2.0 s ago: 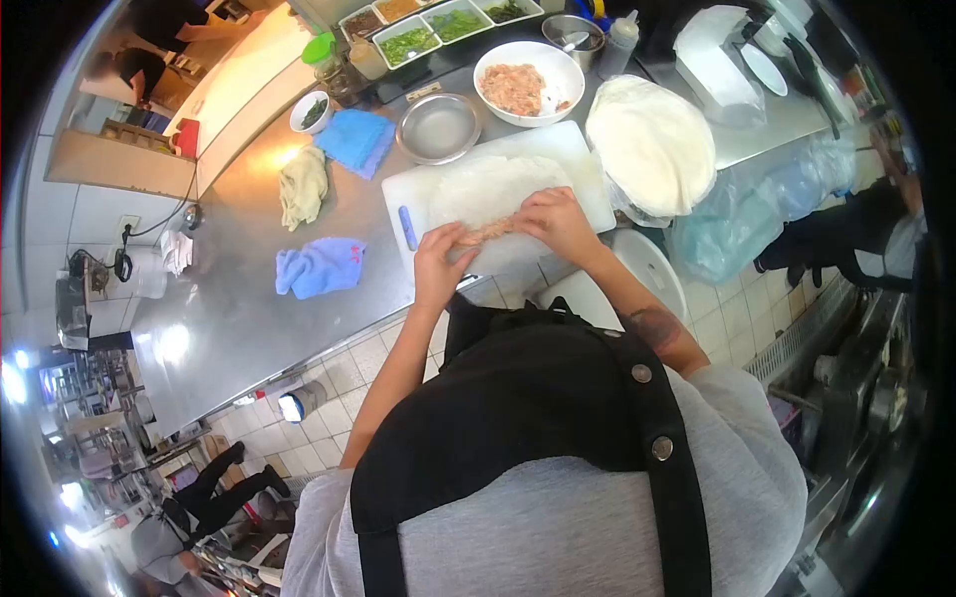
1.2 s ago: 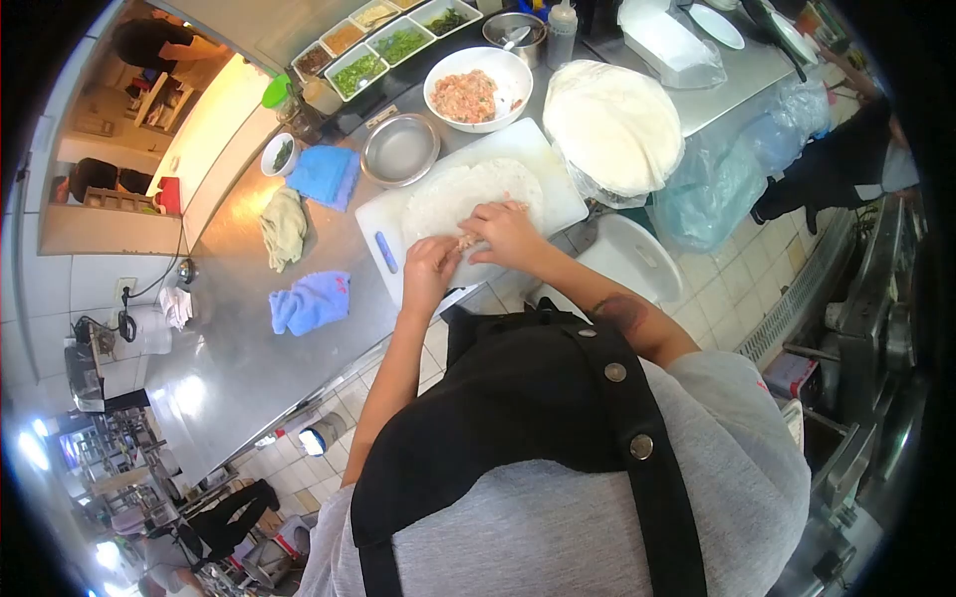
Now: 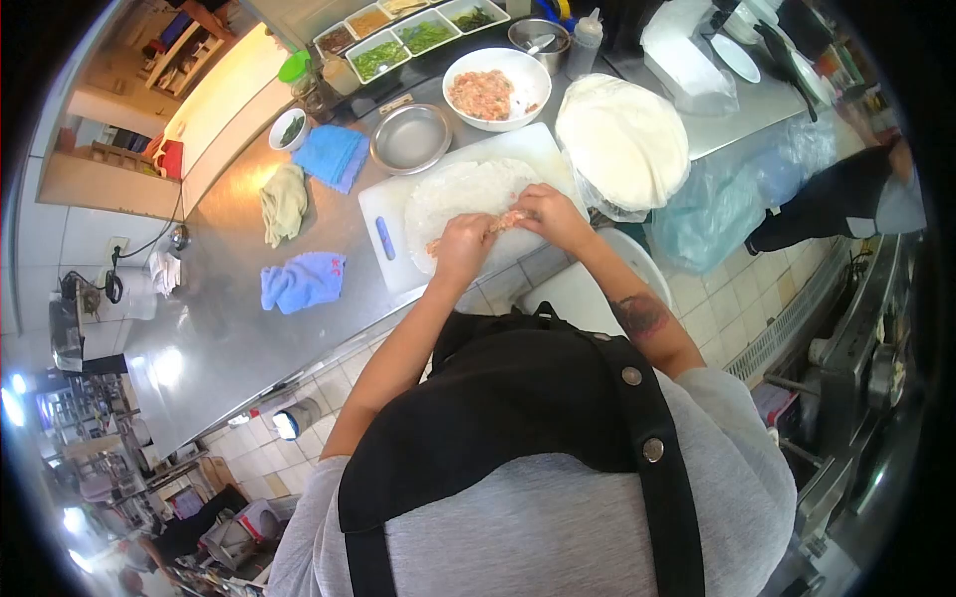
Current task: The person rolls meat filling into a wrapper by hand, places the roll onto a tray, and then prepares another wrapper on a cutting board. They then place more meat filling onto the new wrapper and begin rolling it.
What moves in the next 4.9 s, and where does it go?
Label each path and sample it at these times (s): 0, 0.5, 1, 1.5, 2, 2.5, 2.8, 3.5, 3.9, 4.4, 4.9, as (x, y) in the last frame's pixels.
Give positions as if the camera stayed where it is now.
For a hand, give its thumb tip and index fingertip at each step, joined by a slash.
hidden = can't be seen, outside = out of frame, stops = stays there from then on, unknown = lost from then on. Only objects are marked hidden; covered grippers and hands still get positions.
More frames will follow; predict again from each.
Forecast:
white spoon: (532, 106) (532, 106) (532, 106) (532, 106) (516, 103) (511, 108) (484, 108) (509, 101) stops
left hand: (492, 235)/(495, 220) (508, 229)/(510, 214) (455, 246)/(453, 235) (436, 254)/(430, 243) (430, 267)/(422, 253) (432, 271)/(428, 256) stops
right hand: (519, 234)/(512, 207) (521, 231)/(516, 212) (530, 225)/(522, 204) (532, 210)/(527, 205) (539, 135)/(533, 113) (523, 130)/(516, 116) (487, 132)/(490, 114) (499, 109)/(512, 92) (500, 94)/(509, 90) (503, 115)/(512, 107) (507, 118)/(514, 111)

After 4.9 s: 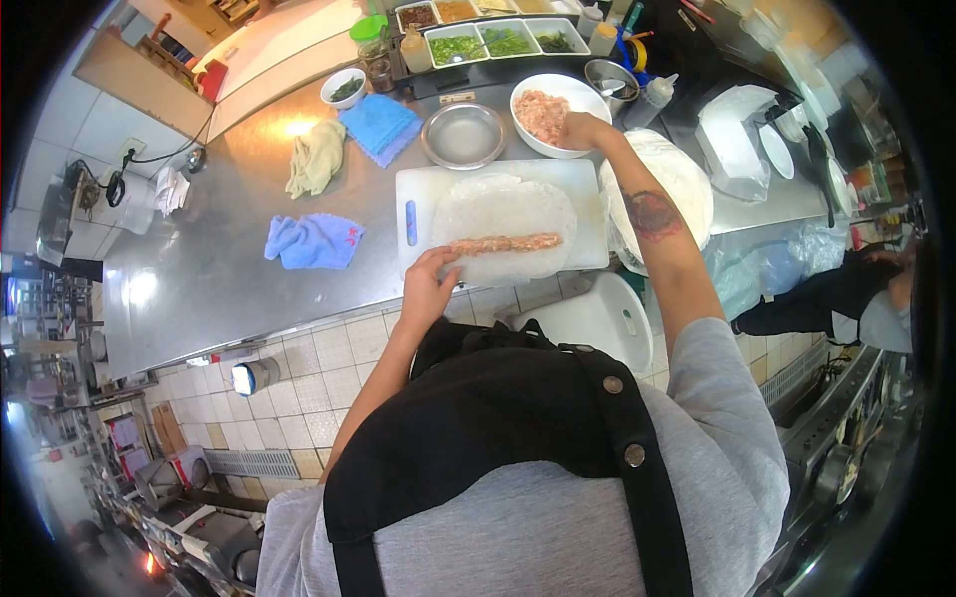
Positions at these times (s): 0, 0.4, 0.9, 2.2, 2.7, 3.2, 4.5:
left hand: (456, 270)/(456, 256) (456, 269)/(455, 254) (452, 269)/(447, 248) (468, 257)/(469, 241) (455, 258)/(459, 242) (475, 254)/(477, 245) (521, 249)/(524, 239)
right hand: (562, 146)/(569, 141) (570, 154)/(567, 142) (509, 188)/(503, 185) (480, 256)/(478, 238) (474, 262)/(473, 246) (506, 256)/(505, 235) (536, 254)/(535, 240)

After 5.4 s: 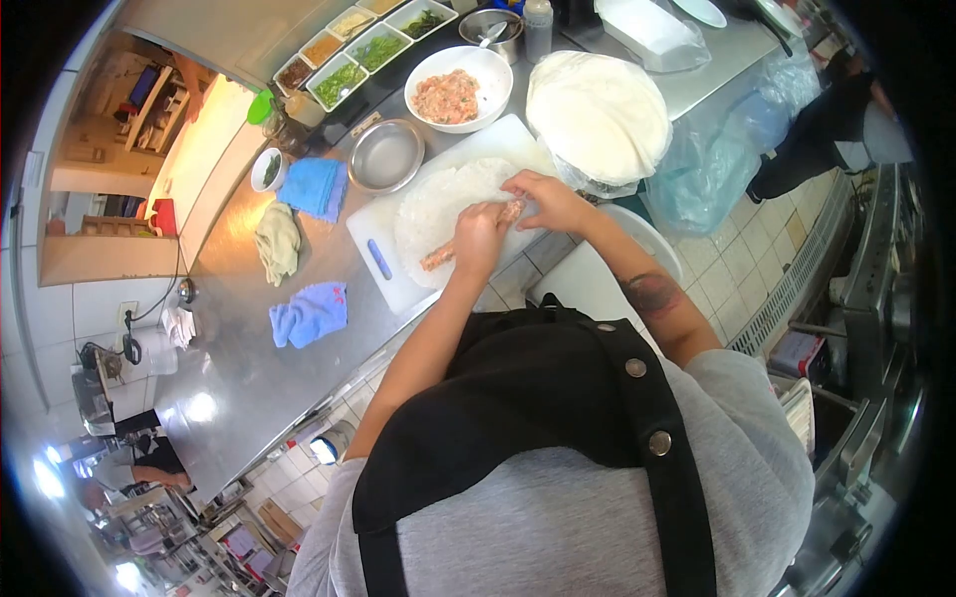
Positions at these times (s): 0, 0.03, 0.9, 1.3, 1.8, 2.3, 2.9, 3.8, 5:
left hand: (507, 221)/(504, 209) (507, 222)/(504, 209) (432, 272)/(425, 257) (424, 273)/(420, 264) (467, 297)/(465, 274) (429, 255)/(429, 237) (454, 248)/(450, 226) (444, 249)/(438, 239) (422, 212)/(431, 203)
right hand: (518, 224)/(504, 197) (518, 223)/(504, 198) (522, 217)/(513, 201) (528, 207)/(518, 191) (509, 260)/(493, 253) (471, 208)/(465, 205) (453, 219)/(439, 211) (475, 232)/(458, 218) (438, 259)/(430, 245)

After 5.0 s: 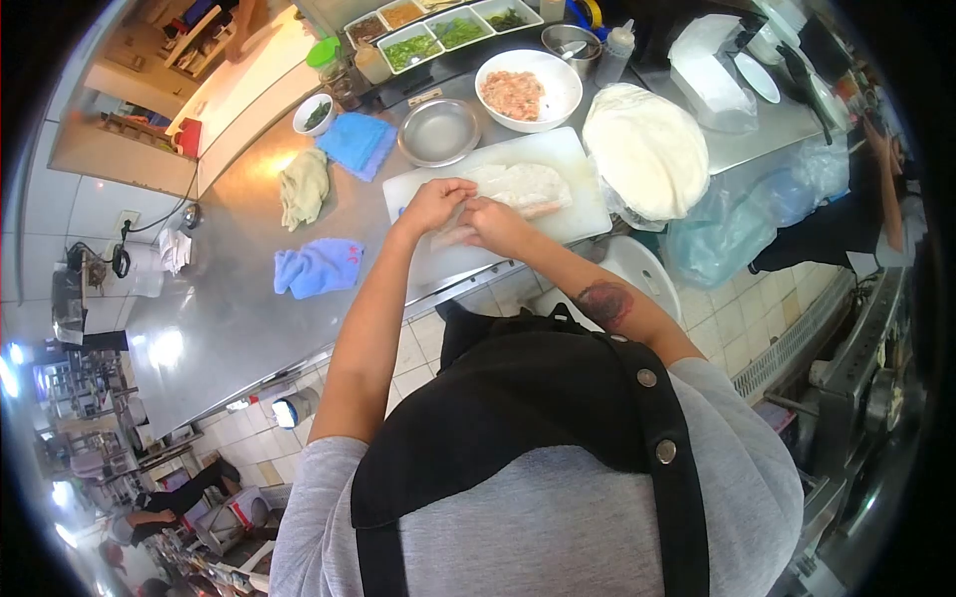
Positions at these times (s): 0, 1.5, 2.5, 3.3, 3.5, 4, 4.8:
left hand: (464, 194)/(473, 189) (500, 242)/(496, 224) (465, 253)/(459, 237) (480, 237)/(488, 223) (484, 238)/(487, 222) (456, 245)/(455, 230) (443, 219)/(444, 222)
right hand: (468, 243)/(464, 227) (522, 233)/(518, 218) (539, 231)/(539, 215) (524, 225)/(513, 218) (510, 233)/(503, 221) (546, 218)/(543, 208) (527, 206)/(510, 199)

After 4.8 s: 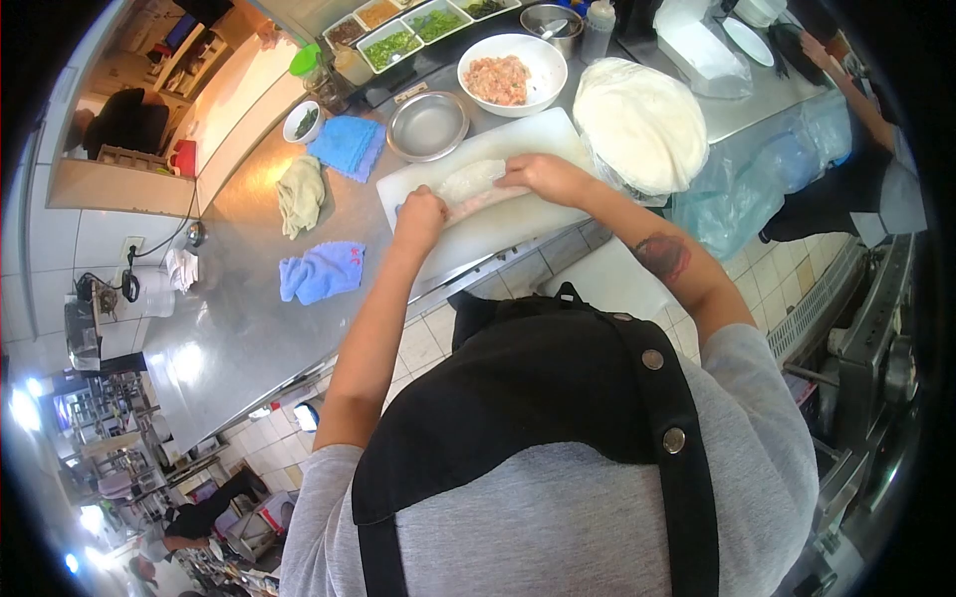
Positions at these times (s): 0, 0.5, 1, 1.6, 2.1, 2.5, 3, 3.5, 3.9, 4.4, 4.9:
thin white wrapper (spring roll): (476, 191) (483, 191) (485, 188) (483, 185) (482, 183) (478, 177) (476, 176) (470, 170) (477, 170) (490, 203) (485, 186)
left hand: (439, 213)/(441, 216) (464, 217)/(463, 210) (447, 220)/(446, 212) (441, 210)/(439, 204) (439, 211)/(435, 201) (432, 194)/(434, 190) (438, 195)/(434, 187) (436, 179)/(439, 173) (458, 191)/(462, 167) (479, 230)/(472, 196) (489, 210)/(465, 167)
right hand: (522, 191)/(504, 187) (520, 201)/(509, 187) (536, 187)/(526, 172) (528, 169)/(523, 166) (531, 177)/(518, 163) (520, 160)/(514, 159) (516, 167)/(507, 163) (496, 162)/(486, 157) (496, 173)/(485, 160) (507, 214)/(490, 195) (481, 199)/(470, 164)

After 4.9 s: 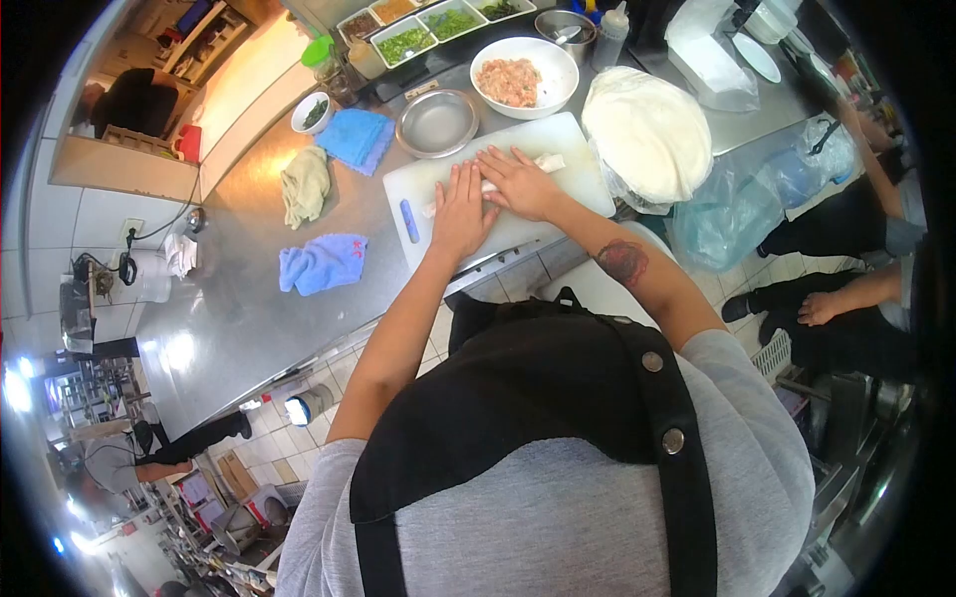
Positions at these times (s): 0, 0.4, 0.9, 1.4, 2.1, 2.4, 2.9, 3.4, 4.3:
thin white wrapper (spring roll): (491, 185) (498, 198) (499, 202) (494, 223) (439, 178) (417, 170) (392, 145) (375, 155) (430, 181)
left hand: (495, 210)/(473, 165) (509, 240)/(484, 193) (507, 248)/(493, 212) (506, 211)/(519, 217) (453, 138)/(453, 145) (442, 138)/(444, 137) (419, 137)/(424, 132) (408, 166)/(407, 165) (432, 244)/(431, 233)
right hand: (487, 198)/(478, 162) (499, 231)/(489, 185) (511, 234)/(494, 195) (541, 245)/(539, 229) (403, 157)/(405, 144) (407, 147)/(399, 140) (374, 130)/(377, 123) (373, 151)/(377, 132) (431, 184)/(413, 156)

